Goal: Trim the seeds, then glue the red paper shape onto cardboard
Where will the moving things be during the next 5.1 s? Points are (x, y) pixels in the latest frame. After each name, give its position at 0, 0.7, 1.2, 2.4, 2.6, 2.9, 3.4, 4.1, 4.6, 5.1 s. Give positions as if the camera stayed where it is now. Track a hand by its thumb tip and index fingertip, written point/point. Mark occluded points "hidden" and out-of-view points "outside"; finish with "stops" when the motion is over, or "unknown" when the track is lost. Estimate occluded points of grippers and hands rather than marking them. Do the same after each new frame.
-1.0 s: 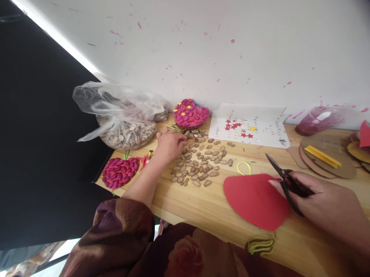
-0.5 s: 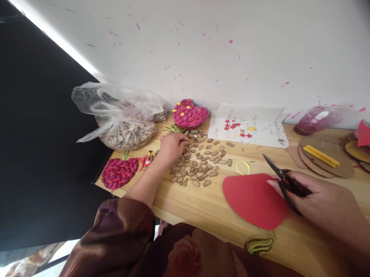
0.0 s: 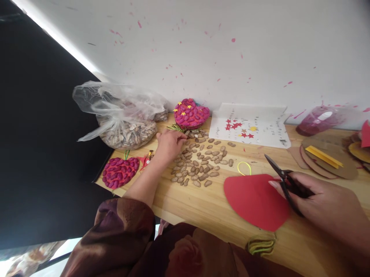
black scissors: (286, 180) (285, 180) hidden (187, 186) (183, 187) (179, 188) (185, 200) (176, 202) (173, 201) (170, 196)
brown seed shell: hidden hidden (195, 142) (183, 189) (181, 189) (179, 190) (168, 187) (159, 190) (156, 188) (155, 184)
left hand: (183, 140)/(185, 140) (193, 140)/(196, 140) (198, 142)/(196, 144) (173, 203)/(174, 196) (172, 203)/(170, 197) (171, 205)/(169, 198) (153, 201)/(152, 195) (145, 205)/(145, 199) (142, 204)/(143, 198) (143, 197)/(143, 192)

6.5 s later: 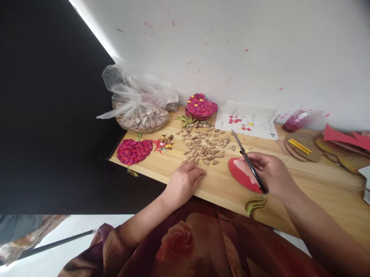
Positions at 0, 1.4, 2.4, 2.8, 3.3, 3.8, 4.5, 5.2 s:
black scissors: (246, 158) (274, 161) (272, 161) (272, 160) (275, 161) (276, 158) (275, 157) (273, 160)
brown seed shell: hidden hidden hidden (196, 125) (200, 123) (192, 129) (169, 135) hidden
left hand: (204, 176)/(208, 175) (190, 128)/(191, 129) (194, 128)/(195, 129) (197, 125)/(193, 127) (201, 125)/(198, 124) (193, 130)/(189, 130) (169, 134)/(168, 136) (197, 127)/(197, 128)
right hand: (239, 163)/(248, 169) (264, 164)/(267, 164) (263, 165)/(266, 164) (263, 165)/(266, 164) (265, 163)/(268, 163) (267, 160)/(269, 162) (265, 159)/(269, 162) (264, 164)/(267, 164)

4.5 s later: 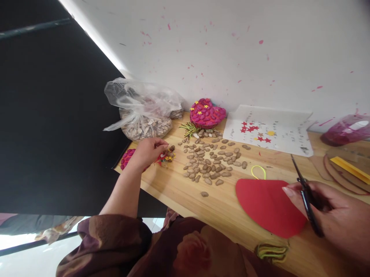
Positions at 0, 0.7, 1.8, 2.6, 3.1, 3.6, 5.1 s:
left hand: (169, 147)/(168, 148) (201, 137)/(201, 138) (179, 141)/(182, 141) (192, 139)/(193, 142) (196, 139)/(197, 139) (202, 140)/(204, 141) (198, 136)/(200, 135)

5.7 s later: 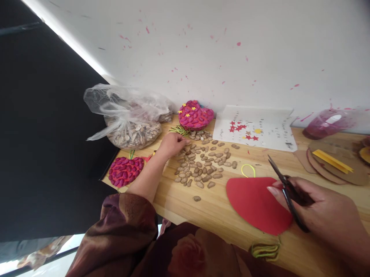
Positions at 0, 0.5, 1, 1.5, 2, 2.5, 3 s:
left hand: (189, 141)/(185, 146) (186, 139)/(185, 140) (186, 138)/(188, 138) (186, 139)/(188, 139) (195, 139)/(195, 141) (202, 142)/(196, 141) (196, 141)/(195, 143)

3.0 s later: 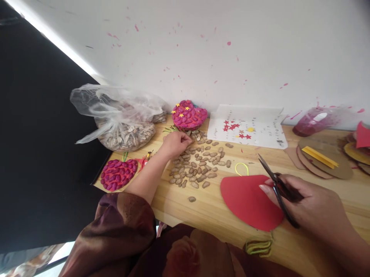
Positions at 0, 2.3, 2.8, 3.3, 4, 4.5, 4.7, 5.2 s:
black scissors: (275, 182) hidden hidden hidden (229, 213) (221, 221) (219, 221) (216, 221)
brown seed shell: hidden hidden hidden (204, 151) (199, 205) (192, 215) (190, 216) (186, 214)
left hand: (190, 141)/(190, 144) (189, 139)/(191, 140) (190, 140)/(193, 138) (204, 153)/(202, 150) (203, 210)/(199, 188) (194, 226)/(188, 199) (191, 229)/(186, 202) (186, 229)/(181, 197)

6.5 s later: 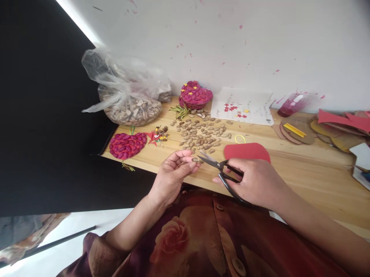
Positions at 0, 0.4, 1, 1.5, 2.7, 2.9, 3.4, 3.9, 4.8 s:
black scissors: (221, 168) (218, 170) (219, 170) (220, 171) (232, 169) (249, 170) (273, 162) (270, 163) (233, 167)
brown seed shell: (196, 161) (195, 160) (199, 162) (200, 162) (202, 163) (200, 163) (196, 165) (198, 164) (209, 159)
left hand: (195, 163)/(189, 153) (197, 164)/(190, 155) (200, 166)/(193, 158) (201, 167)/(194, 158) (200, 166)/(200, 160) (193, 170)/(203, 167) (192, 164)/(193, 165) (197, 164)/(198, 163) (210, 163)/(207, 164)
right hand: (218, 177)/(231, 176) (215, 180)/(230, 179) (217, 180)/(232, 178) (217, 180)/(232, 180) (229, 177)/(244, 180) (244, 176)/(260, 182) (265, 168)/(278, 174) (262, 168)/(273, 173) (231, 176)/(241, 173)

